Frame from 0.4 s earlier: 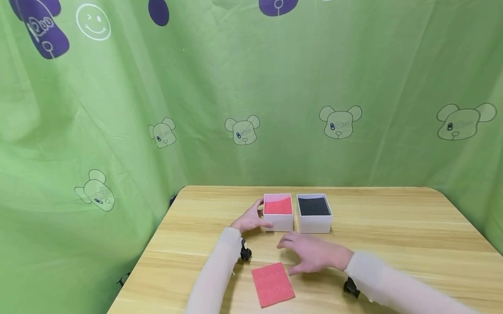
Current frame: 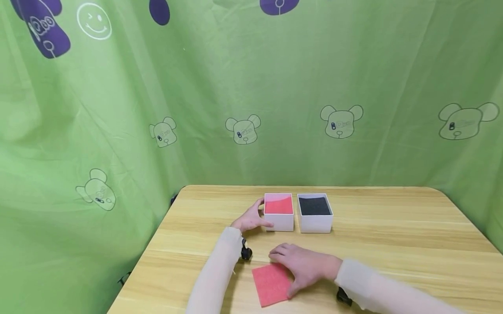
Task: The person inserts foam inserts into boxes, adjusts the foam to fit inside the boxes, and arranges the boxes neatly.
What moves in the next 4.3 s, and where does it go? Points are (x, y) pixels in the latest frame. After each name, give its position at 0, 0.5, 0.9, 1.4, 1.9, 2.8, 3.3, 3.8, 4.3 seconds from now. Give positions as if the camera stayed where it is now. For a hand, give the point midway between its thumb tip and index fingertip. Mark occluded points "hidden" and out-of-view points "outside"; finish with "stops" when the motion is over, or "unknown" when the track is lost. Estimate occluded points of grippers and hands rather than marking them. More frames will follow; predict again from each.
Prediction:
red square foam insert: (273, 284) (274, 284) (272, 285) (277, 277) (279, 277) (289, 231) (284, 215) (280, 203) (279, 203)
right hand: (289, 273) (285, 278) (286, 276) (291, 272) (292, 272) (301, 231) (296, 214) (293, 204) (292, 203)

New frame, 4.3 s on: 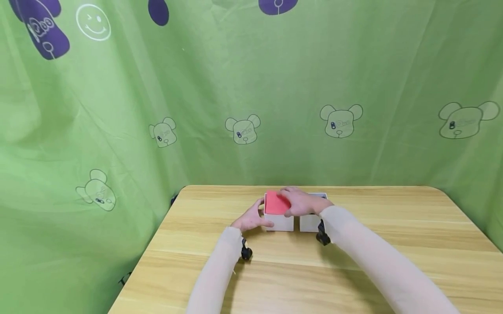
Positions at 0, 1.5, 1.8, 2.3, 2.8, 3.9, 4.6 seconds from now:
right hand: (292, 203) (287, 203) (287, 203) (286, 203) (286, 204) (282, 204) (281, 206)

